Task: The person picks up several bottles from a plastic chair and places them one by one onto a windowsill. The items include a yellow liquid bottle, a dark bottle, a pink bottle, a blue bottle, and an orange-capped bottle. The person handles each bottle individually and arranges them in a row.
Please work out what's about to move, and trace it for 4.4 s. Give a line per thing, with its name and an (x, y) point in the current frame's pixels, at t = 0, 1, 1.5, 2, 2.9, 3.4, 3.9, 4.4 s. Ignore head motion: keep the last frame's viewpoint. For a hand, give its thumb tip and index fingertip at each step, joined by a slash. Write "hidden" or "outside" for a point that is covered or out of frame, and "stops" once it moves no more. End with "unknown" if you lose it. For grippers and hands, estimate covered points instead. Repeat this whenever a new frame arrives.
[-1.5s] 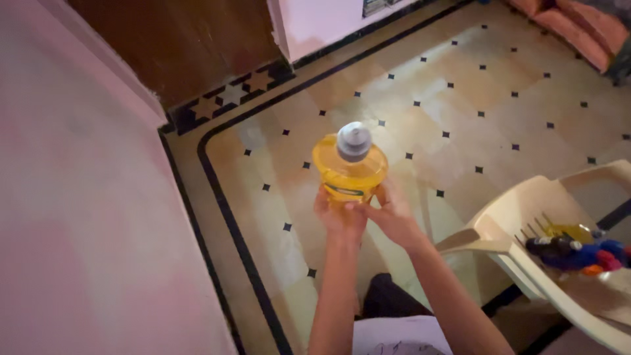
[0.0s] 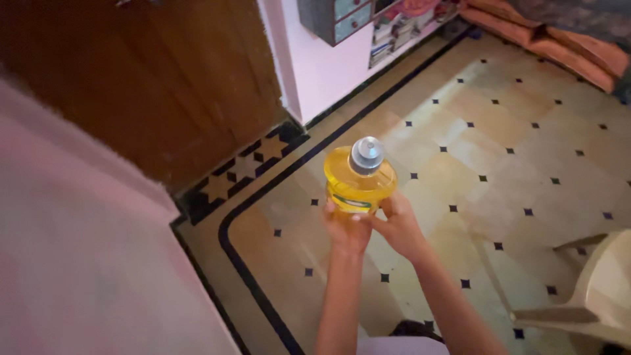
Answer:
yellow liquid bottle with silver cap: (359, 178) (362, 79) (396, 48) (427, 36) (482, 27) (501, 47) (530, 56) (527, 72)
left hand: (331, 204)/(343, 177) (337, 89)/(356, 79) (374, 56)/(392, 50) (404, 41)/(426, 40) (462, 30)/(485, 32) (484, 47)/(506, 53) (515, 52)/(536, 65) (515, 69)/(532, 85)
right hand: (357, 219)/(362, 184) (351, 100)/(367, 69) (380, 65)/(408, 42) (406, 45)/(441, 32) (456, 30)/(491, 22) (474, 50)/(510, 46) (500, 52)/(535, 56) (501, 62)/(531, 69)

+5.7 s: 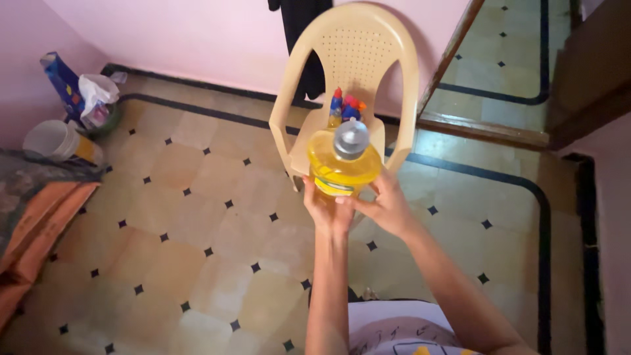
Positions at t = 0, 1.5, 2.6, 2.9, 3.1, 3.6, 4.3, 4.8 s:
yellow liquid bottle with silver cap: (344, 160) (308, 142) (322, 127) (322, 131) (330, 140) (353, 150) (355, 176) (355, 183)
left hand: (303, 176)/(324, 154) (297, 147)/(323, 135) (311, 133)/(333, 124) (314, 138)/(335, 132) (318, 154)/(337, 145) (348, 168)/(356, 168) (342, 197)/(347, 196) (330, 200)/(334, 201)
right hand: (341, 201)/(348, 159) (315, 166)/(339, 128) (324, 149)/(352, 118) (322, 150)/(345, 119) (327, 151)/(347, 126) (352, 166)/(368, 149) (356, 193)/(365, 180) (355, 199)/(363, 185)

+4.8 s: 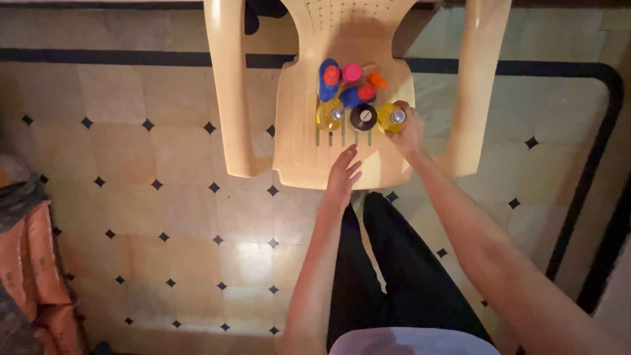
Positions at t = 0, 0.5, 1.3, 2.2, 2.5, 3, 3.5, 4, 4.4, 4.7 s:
yellow liquid bottle with silver cap: (391, 117) (365, 120) (356, 118) (363, 113) (359, 112) (346, 109) (312, 118) stops
dark brown bottle with white cap: (363, 117) (363, 117) (363, 117) (321, 105) (317, 116) (292, 122) (198, 173) hidden hidden hidden
left hand: (349, 154)/(354, 146) (352, 160)/(357, 154) (322, 140)/(299, 109) (344, 124)/(344, 115) (346, 144)/(340, 132) (336, 146)/(327, 135) (330, 143)/(320, 131) (301, 170)/(258, 139) (149, 339)/outside outside
right hand: (386, 131)/(395, 105) (367, 136)/(378, 113) (351, 130)/(353, 108) (362, 119)/(358, 113) (366, 116)/(367, 105) (351, 115)/(352, 102) (344, 144)/(340, 112) (294, 159)/(299, 108) (84, 338)/(35, 215) outside

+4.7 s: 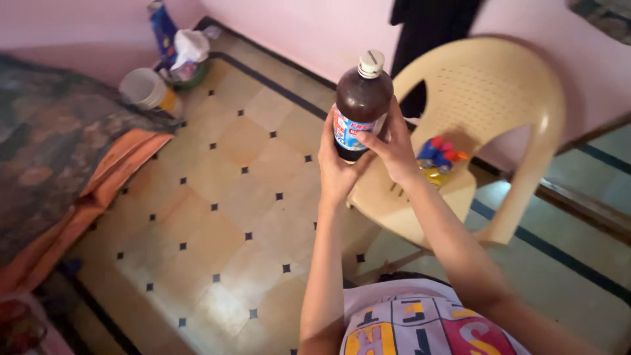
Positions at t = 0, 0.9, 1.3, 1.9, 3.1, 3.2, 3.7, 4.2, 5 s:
dark brown bottle with white cap: (361, 108) (13, 205) outside outside outside outside outside hidden hidden
left hand: (378, 151)/(335, 106) (101, 223)/(31, 222) (8, 191)/outside outside outside outside outside unknown
right hand: (357, 134)/(372, 89) (74, 239)/(66, 184) outside outside outside outside outside unknown

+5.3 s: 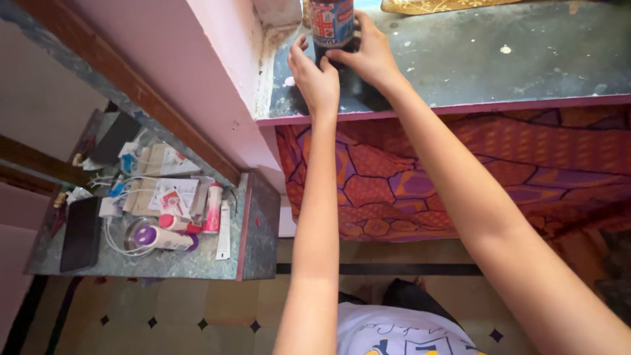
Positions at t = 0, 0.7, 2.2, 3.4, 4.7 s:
dark brown bottle with white cap: (332, 22) (309, 10) outside outside (307, 7)
left hand: (323, 58)/(301, 37) (322, 61)/(306, 39) (318, 71)/(291, 44) (317, 50)/(288, 33) (321, 53)/(286, 30)
right hand: (331, 56)/(348, 16) (316, 51)/outside (324, 45)/(339, 6) (326, 44)/(334, 3) (366, 55)/(362, 34)

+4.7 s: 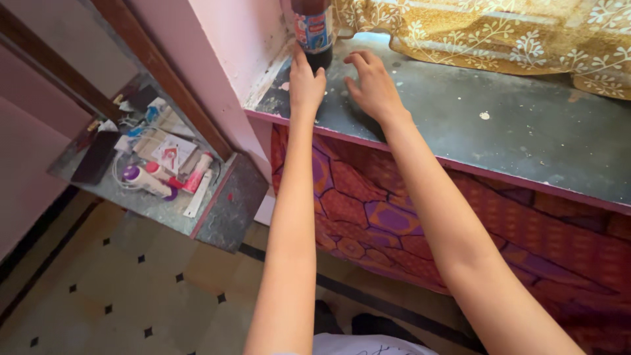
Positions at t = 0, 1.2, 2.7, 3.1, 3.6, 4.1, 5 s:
dark brown bottle with white cap: (314, 26) (308, 42) hidden hidden hidden hidden hidden
left hand: (320, 68)/(294, 40) (319, 87)/(288, 70) outside outside outside outside outside
right hand: (347, 80)/(347, 61) (322, 82)/(320, 55) outside outside outside outside outside

